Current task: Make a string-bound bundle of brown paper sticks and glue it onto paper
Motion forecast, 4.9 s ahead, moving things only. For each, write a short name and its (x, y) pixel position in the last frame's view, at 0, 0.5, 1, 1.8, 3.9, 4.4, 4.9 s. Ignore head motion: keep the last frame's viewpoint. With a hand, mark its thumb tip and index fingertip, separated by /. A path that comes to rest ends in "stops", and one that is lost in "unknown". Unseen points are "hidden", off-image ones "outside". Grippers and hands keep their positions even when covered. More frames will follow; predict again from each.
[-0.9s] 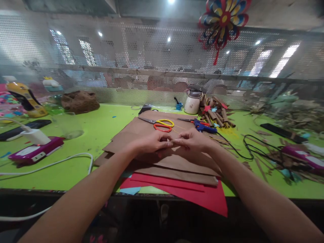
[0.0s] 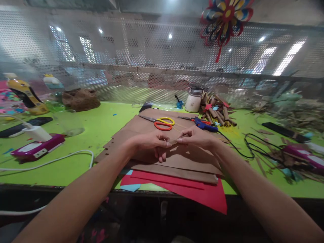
bundle of brown paper strips: (173, 142) (174, 140) (174, 137) (174, 133) (137, 108) (142, 108) (142, 106)
red and yellow handled scissors: (159, 122) (159, 122) (159, 122) (159, 122) hidden (172, 134) (173, 135)
left hand: (176, 146)/(172, 150) (175, 144)/(172, 151) (176, 142)/(174, 145) (174, 140)/(171, 141) (136, 105)/(137, 105) (138, 104)/(140, 104) (141, 103)/(141, 102)
right hand: (178, 142)/(180, 145) (179, 136)/(184, 140) (174, 137)/(180, 142) (176, 130)/(176, 133) unknown

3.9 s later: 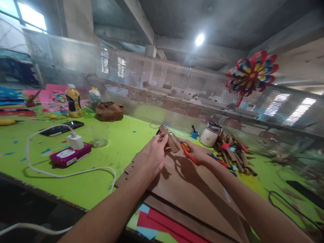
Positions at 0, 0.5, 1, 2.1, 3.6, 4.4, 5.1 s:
bundle of brown paper strips: (170, 138) (174, 140) (176, 140) (175, 139) (181, 142) (185, 145) (189, 149)
left hand: (170, 136)/(169, 136) (173, 137)/(172, 136) (177, 138)/(175, 135) (174, 137)/(173, 133) (180, 139)/(179, 136) (185, 141)/(183, 137) (187, 145)/(183, 139)

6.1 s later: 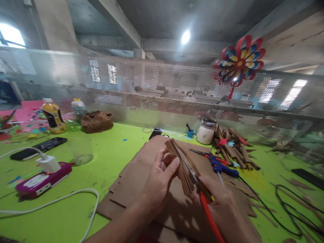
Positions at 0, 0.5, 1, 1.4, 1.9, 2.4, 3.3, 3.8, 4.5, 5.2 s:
bundle of brown paper strips: (182, 167) (182, 167) (179, 166) (174, 160) (177, 163) (184, 169) (184, 174) (183, 170) (187, 174) (177, 175)
red and yellow handled scissors: (199, 188) (201, 189) (201, 185) (200, 173) (197, 178) (203, 184) stops
left hand: (178, 158)/(175, 150) (180, 161)/(177, 153) (178, 159)/(175, 149) (173, 154)/(174, 152) (176, 156)/(177, 157) (187, 164)/(186, 164) (187, 167)/(188, 166) (184, 167)/(185, 167) (189, 169)/(188, 170) (169, 155)/(167, 159)
right hand: (195, 191)/(193, 185) (197, 194)/(194, 187) (195, 189)/(193, 176) (195, 177)/(194, 169) (199, 180)/(199, 176) (189, 185)/(185, 190) (189, 186)/(189, 198) (184, 189)/(183, 195) (188, 187)/(187, 195) (182, 195)/(184, 202)

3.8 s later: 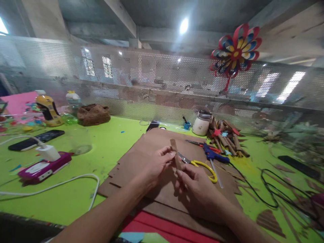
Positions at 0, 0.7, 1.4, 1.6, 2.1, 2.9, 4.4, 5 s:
bundle of brown paper strips: (176, 156) (180, 159) (170, 160) (171, 158) (175, 153) (183, 162) (183, 164) (172, 154)
left hand: (177, 153)/(178, 153) (181, 154)/(181, 156) (164, 143)/(162, 147) (156, 138)/(158, 142) (180, 156)/(184, 158) (190, 173)/(188, 175) (188, 168)/(187, 175) (173, 147)/(179, 158)
right hand: (176, 171)/(176, 177) (180, 169)/(179, 177) (175, 177)/(176, 183) (177, 175)/(176, 180) (180, 170)/(175, 177) (193, 154)/(194, 144) (187, 164)/(183, 155) (208, 147)/(209, 149)

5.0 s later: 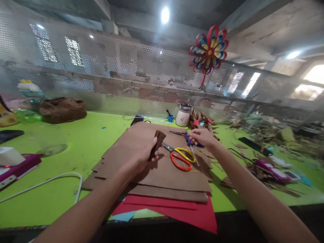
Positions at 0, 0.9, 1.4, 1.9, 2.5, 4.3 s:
long yellow string: hidden hidden hidden hidden (173, 118) (151, 195)
left hand: (157, 138)/(163, 147) (157, 147)/(160, 153) (157, 147)/(157, 154) (157, 148)/(159, 153) (156, 148)/(159, 152) (154, 147)/(157, 147)
right hand: (187, 136)/(188, 137) (169, 124)/(170, 122) unknown

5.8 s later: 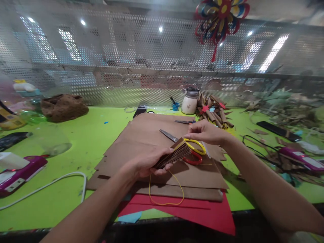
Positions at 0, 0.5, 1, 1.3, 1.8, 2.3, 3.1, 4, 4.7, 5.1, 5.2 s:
bundle of brown paper strips: (173, 154) (172, 152) (167, 145) (154, 136) (148, 137) (150, 136) (165, 142) (139, 132) (146, 133) (148, 136) (150, 136)
long yellow string: (153, 200) (158, 199) (159, 193) (161, 185) (147, 173) (151, 176) (159, 187) (152, 171) (150, 167) (147, 174) (149, 178)
left hand: (174, 150)/(178, 161) (174, 147)/(179, 157) (168, 141)/(177, 146) (153, 131)/(162, 132) (146, 131)/(153, 130) (151, 132)/(158, 133) (166, 138)/(175, 144) (139, 126)/(143, 127) (145, 130)/(150, 132) (150, 132)/(154, 133) (151, 134)/(154, 134)
right hand: (186, 137)/(192, 141) (183, 136)/(190, 139) (179, 131)/(185, 137) (173, 137)/(171, 140) (147, 184)/(153, 197) (158, 177)/(169, 187) (183, 124)/(180, 128) (176, 145)/(179, 151) (160, 181)/(161, 186) unknown

